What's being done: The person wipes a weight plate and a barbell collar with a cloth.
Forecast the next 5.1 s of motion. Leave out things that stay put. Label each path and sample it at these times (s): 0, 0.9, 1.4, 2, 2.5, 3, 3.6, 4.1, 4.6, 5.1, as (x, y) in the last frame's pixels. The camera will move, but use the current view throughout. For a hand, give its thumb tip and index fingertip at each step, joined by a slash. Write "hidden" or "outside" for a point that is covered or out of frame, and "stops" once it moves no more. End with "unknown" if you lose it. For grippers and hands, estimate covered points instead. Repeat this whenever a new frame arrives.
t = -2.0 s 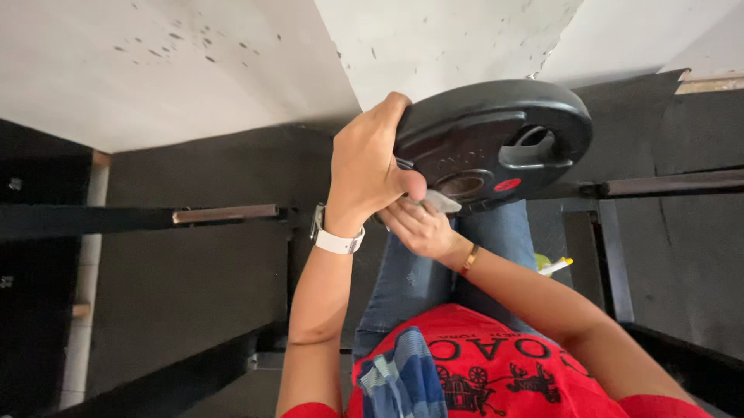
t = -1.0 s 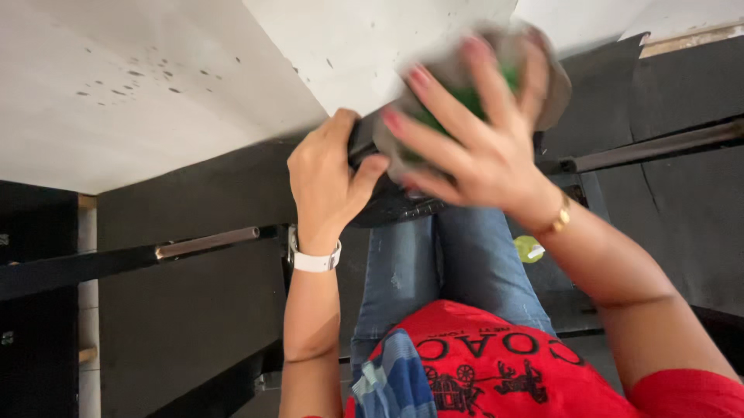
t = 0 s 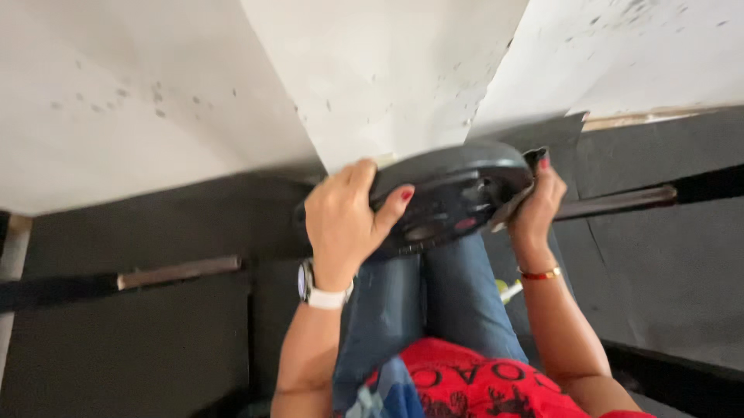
large black 10 kg weight plate: (436, 204) (430, 195) (433, 193) (435, 203) (443, 217) (433, 202) (422, 198) (428, 189) (420, 191) (417, 187)
grey cloth with green scrub pad: (521, 188) (517, 203) (472, 200) (467, 222) (461, 242) (457, 242) (405, 163) (514, 178) (490, 253) (457, 203)
left hand: (415, 203)/(375, 184) (380, 172)/(371, 173) (380, 182)/(373, 175) (405, 203)/(383, 192) (404, 231)/(384, 209) (396, 200)/(377, 189) (374, 170)/(369, 178) (384, 166)/(370, 176) (382, 170)/(369, 170) (375, 162)/(367, 164)
right hand: (541, 173)/(528, 179) (527, 174)/(520, 188) (497, 210)/(485, 183) (465, 241)/(468, 214) (425, 268)/(417, 254) (423, 254)/(416, 245) (410, 166)/(413, 144) (539, 161)/(537, 153) (507, 224)/(508, 215) (431, 220)/(441, 195)

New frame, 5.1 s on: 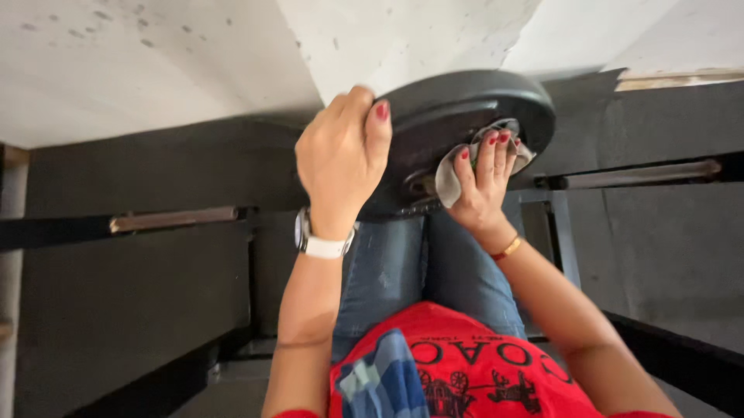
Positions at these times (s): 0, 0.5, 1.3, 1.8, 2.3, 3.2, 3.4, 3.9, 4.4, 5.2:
large black 10 kg weight plate: (432, 147) (448, 148) (446, 145) (444, 145) (439, 149) (436, 153) (432, 152) (441, 151) (526, 139) (463, 158)
grey cloth with green scrub pad: (474, 166) (400, 223) (420, 219) (467, 205) (495, 198) (486, 176) (517, 183) (506, 190) (448, 97) (562, 88)
left hand: (385, 115)/(375, 117) (387, 120)/(378, 118) (387, 112)/(378, 114) (383, 119)/(375, 120) (378, 115)/(371, 118) (381, 117)/(374, 120) (388, 122)/(373, 123) (409, 124)/(388, 127) (392, 131)/(385, 133) (396, 142)/(391, 136)
right hand: (444, 183)/(457, 156) (392, 242)/(366, 238) (412, 237)/(400, 225) (440, 215)/(433, 203) (480, 238)/(476, 207) (481, 196)/(468, 182) (516, 195)/(509, 185) (503, 211)/(500, 192) (423, 135)/(419, 102) (493, 93)/(505, 90)

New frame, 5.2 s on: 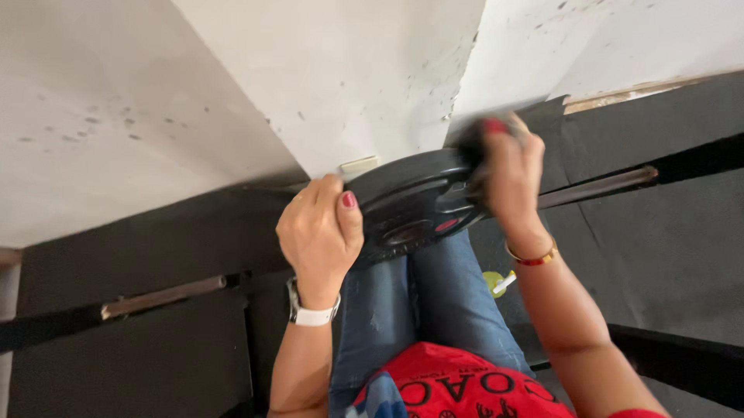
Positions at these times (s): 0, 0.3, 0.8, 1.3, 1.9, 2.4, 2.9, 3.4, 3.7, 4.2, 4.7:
large black 10 kg weight plate: (409, 209) (450, 190) (409, 204) (405, 209) (409, 216) (425, 245) (408, 250) (402, 273) (419, 272) (534, 232) (550, 237)
grey cloth with green scrub pad: (482, 139) (365, 173) (505, 181) (457, 143) (477, 170) (483, 193) (495, 198) (517, 216) (556, 233) (590, 290) (647, 297)
left hand: (347, 206)/(346, 199) (330, 217)/(324, 218) (344, 198)/(333, 193) (350, 209)/(336, 203) (364, 233)/(341, 208) (401, 284)/(357, 249) (387, 293)/(347, 227) (338, 292)/(344, 266) (339, 293)/(354, 254) (499, 182)/(473, 153) (515, 164)/(495, 154)
right hand: (429, 151)/(437, 147) (309, 207)/(344, 189) (517, 172)/(510, 160) (465, 155)/(441, 158) (461, 221)/(464, 176) (532, 198)/(489, 190) (472, 231)/(476, 208) (489, 267)/(492, 218) (544, 287)/(522, 235) (579, 296)/(597, 276) (611, 295)/(647, 287)

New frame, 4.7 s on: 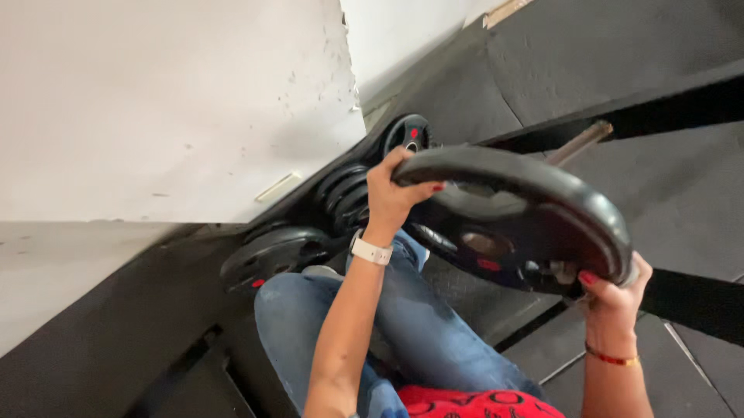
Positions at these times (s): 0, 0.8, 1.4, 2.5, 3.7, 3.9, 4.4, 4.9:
large black 10 kg weight plate: (506, 226) (525, 198) (599, 147) (593, 132) stops
grey cloth with green scrub pad: (622, 276) (631, 250) (699, 208) (520, 182) (522, 179) (521, 170) (512, 170) (521, 167)
small black weight plate: (408, 139) (408, 139) (408, 139) (408, 139) (430, 138) (427, 148) (400, 188) (357, 248)
left hand: (443, 191)/(415, 184) (471, 156)/(454, 148) (544, 92)/(530, 88) (393, 176)/(377, 166) (441, 151)/(429, 154) (432, 167)/(426, 166) (409, 198)/(401, 194) (349, 300)/(339, 289)
right hand: (585, 285)/(619, 259) (594, 251)/(611, 245) (664, 196)/(684, 199) (521, 194)/(524, 183) (522, 204)/(520, 184) (525, 192)/(518, 176) (514, 189)/(513, 173) (527, 182)/(527, 167)

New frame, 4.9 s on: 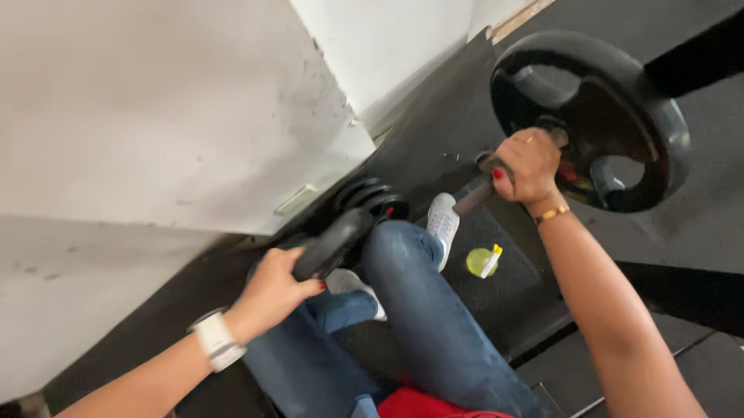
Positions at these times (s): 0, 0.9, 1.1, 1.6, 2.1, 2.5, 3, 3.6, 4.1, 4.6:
grey cloth with green scrub pad: (494, 166) (490, 165) (485, 159) (221, 331) (295, 283) (356, 238) (256, 303) (337, 245) (296, 295) (273, 305)
small black weight plate: (335, 246) (329, 328) (321, 300) (332, 281) (322, 297) (321, 287) (323, 281) (327, 290) (327, 313) (309, 312)
left hand: (325, 293)/(318, 283) (304, 384)/(300, 345) (296, 351)/(285, 336) (275, 337)/(264, 335) (300, 326)/(283, 323) (296, 331)/(272, 329) (285, 323)/(277, 334) (301, 332)/(279, 325) (308, 353)/(284, 347) (309, 337)/(284, 341)
right hand: (497, 180)/(503, 167) (489, 171)/(499, 163) (483, 160)/(491, 158) (196, 403)/(186, 358) (275, 308)/(290, 300) (348, 237)/(347, 237) (198, 362)/(238, 344) (335, 241)/(342, 252) (287, 311)/(295, 295) (256, 321)/(269, 319)

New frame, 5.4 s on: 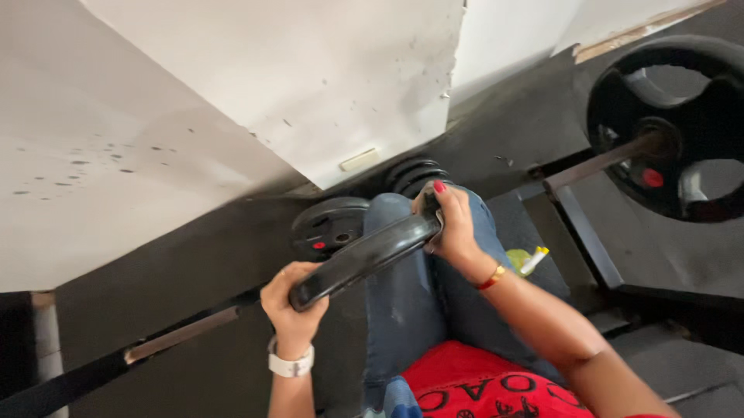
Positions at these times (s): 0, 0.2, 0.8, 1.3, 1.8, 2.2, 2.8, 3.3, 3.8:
grey cloth with green scrub pad: (428, 211) (435, 170) (450, 178) (469, 190) (389, 243) (467, 183) (363, 229) (468, 181) (396, 214)
small black weight plate: (366, 258) (380, 250) (411, 232) (420, 232) (434, 233) (418, 234) (423, 227) (415, 223) (440, 209)
left hand: (331, 296)/(319, 289) (373, 277)/(362, 271) (420, 237)/(393, 216) (385, 244)/(377, 250) (383, 250)/(373, 255) (385, 246)/(376, 256) (378, 244)/(373, 255) (382, 238)/(369, 242) (377, 233)/(368, 241)
right hand: (439, 192)/(422, 224) (409, 180)/(423, 194) (367, 205)/(391, 207) (484, 167)/(466, 184) (330, 275)/(358, 263) (482, 168)/(461, 186) (312, 272)/(337, 261) (479, 159)/(475, 161) (343, 248)/(363, 242)

